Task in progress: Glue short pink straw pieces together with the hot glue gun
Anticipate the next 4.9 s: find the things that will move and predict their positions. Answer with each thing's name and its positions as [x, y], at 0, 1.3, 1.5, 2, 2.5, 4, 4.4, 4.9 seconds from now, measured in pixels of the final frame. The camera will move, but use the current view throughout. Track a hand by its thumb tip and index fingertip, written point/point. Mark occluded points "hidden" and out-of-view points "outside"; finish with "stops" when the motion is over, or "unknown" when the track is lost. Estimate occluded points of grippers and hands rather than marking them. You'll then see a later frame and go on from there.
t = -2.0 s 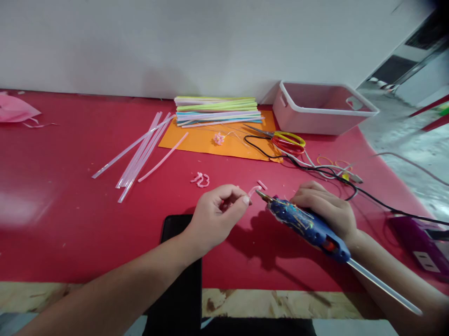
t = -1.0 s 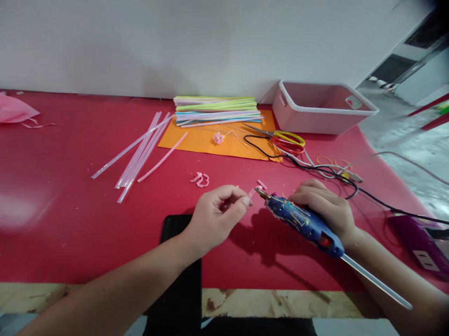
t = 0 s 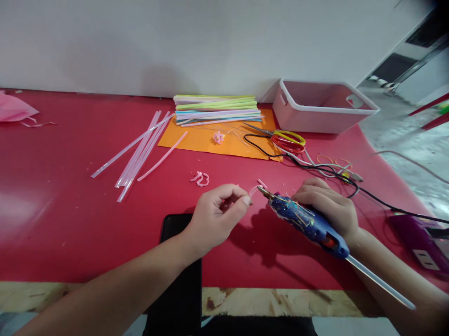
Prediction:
blue hot glue gun: [307, 222] [300, 227] [300, 226] [300, 226] [302, 227] [287, 206] [275, 211] [273, 209]
short pink straw piece: [253, 191] [255, 192] [255, 191] [256, 192] [258, 194] [249, 184] [260, 200] [271, 216]
left hand: [248, 198]/[248, 207] [251, 200]/[252, 207] [249, 200]/[251, 207] [251, 201]/[252, 208] [251, 203]/[250, 213] [244, 194]/[245, 203] [252, 208]/[250, 219] [262, 222]/[260, 233]
right hand: [297, 211]/[290, 209] [291, 225]/[282, 211] [292, 220]/[283, 213] [290, 220]/[283, 213] [289, 219]/[284, 213] [290, 212]/[282, 200] [292, 207]/[288, 193] [273, 218]/[274, 217]

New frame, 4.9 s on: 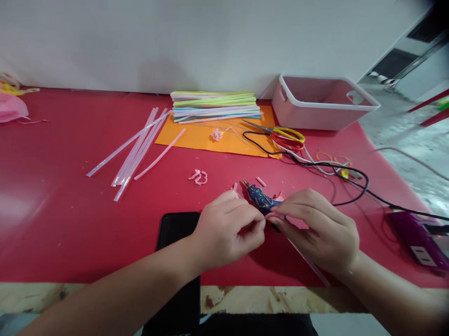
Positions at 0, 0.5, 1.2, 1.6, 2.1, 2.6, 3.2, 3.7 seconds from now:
blue hot glue gun: [265, 203] [265, 203] [265, 203] [265, 203] [265, 203] [270, 209] [310, 219] [300, 223]
short pink straw piece: [269, 215] [271, 218] [281, 216] [279, 224] [253, 187] [238, 174] [246, 181] [248, 184]
left hand: [261, 221]/[258, 232] [260, 226]/[258, 238] [276, 216]/[273, 228] [282, 230]/[271, 241] [246, 194]/[247, 198] [233, 182]/[232, 188] [240, 187]/[239, 197] [242, 189]/[242, 201]
right hand: [272, 216]/[273, 215] [277, 217]/[277, 220] [290, 218]/[292, 221] [287, 224]/[289, 229] [287, 199]/[272, 195] [295, 216]/[271, 202] [295, 219]/[289, 210] [287, 222]/[282, 212]

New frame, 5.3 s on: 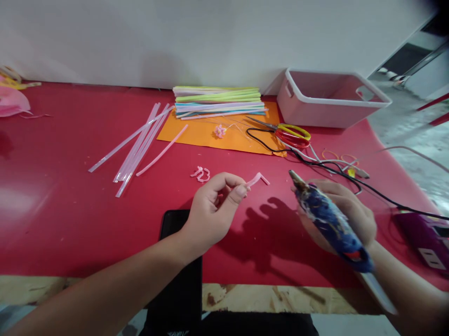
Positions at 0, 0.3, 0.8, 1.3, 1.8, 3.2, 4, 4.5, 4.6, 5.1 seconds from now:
blue hot glue gun: [330, 222] [302, 220] [302, 224] [307, 224] [308, 222] [299, 226] [307, 218] [316, 217] [318, 219] [317, 225]
short pink straw piece: [253, 180] [254, 179] [257, 183] [257, 185] [257, 186] [259, 188] [258, 191] [254, 183] [252, 182] [248, 179]
right hand: [302, 208]/[300, 204] [292, 215]/[283, 206] [291, 218]/[282, 208] [294, 214]/[285, 209] [296, 213]/[287, 208] [291, 213]/[282, 208] [296, 211]/[288, 204] [300, 205]/[293, 203] stops

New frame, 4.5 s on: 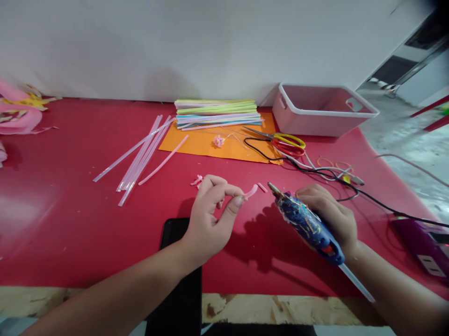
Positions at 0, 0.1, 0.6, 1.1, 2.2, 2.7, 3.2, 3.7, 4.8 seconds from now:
blue hot glue gun: [309, 225] [310, 226] [306, 230] [309, 219] [303, 229] [294, 225] [299, 226] [295, 228] [299, 226]
short pink straw piece: [251, 192] [249, 191] [246, 188] [243, 184] [253, 190] [246, 188] [250, 194] stops
left hand: [239, 197]/[244, 200] [238, 197]/[242, 202] [239, 196]/[237, 199] [242, 193]/[235, 196] [250, 197]/[245, 204] [243, 193]/[240, 201] [244, 199]/[243, 210] stops
right hand: [297, 213]/[289, 210] [298, 213]/[289, 211] [297, 216]/[289, 214] [300, 209]/[294, 206] [294, 217]/[286, 213] [286, 214]/[279, 210] [289, 216]/[282, 210] [283, 221]/[277, 214] [285, 220]/[281, 213]

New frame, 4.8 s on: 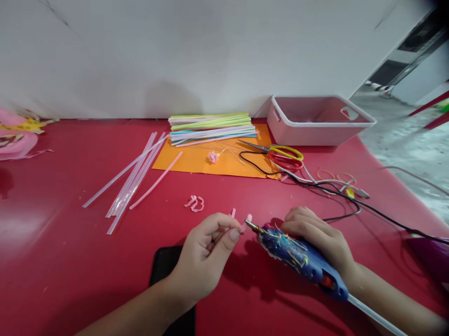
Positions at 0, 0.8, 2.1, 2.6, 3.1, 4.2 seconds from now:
short pink straw piece: [246, 223] [243, 223] [246, 222] [246, 225] [247, 224] [240, 216]

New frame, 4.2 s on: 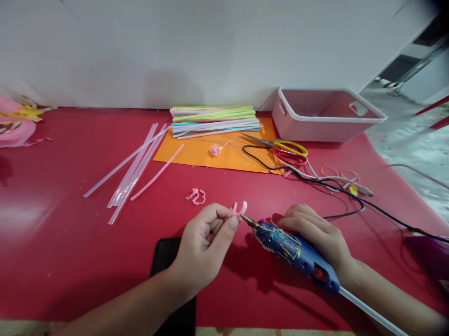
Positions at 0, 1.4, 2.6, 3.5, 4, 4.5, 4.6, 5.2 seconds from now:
blue hot glue gun: [295, 252] [298, 252] [296, 253] [289, 234] [274, 228] stops
short pink straw piece: [243, 209] [246, 212] [247, 213] [248, 217] [274, 257] [280, 269] [281, 272] [283, 289]
left hand: [239, 218]/[235, 230] [238, 221]/[241, 229] [238, 221]/[240, 229] [237, 221]/[239, 231] [251, 252]/[262, 261] [249, 260]/[265, 271] [251, 263]/[265, 274] [256, 277]/[271, 296]
right hand: [286, 246]/[278, 235] [289, 249]/[278, 234] [288, 240]/[277, 233] [285, 229]/[279, 220] [308, 236]/[295, 227] [278, 280]/[280, 274] [279, 281]/[283, 280] [296, 315]/[296, 299]

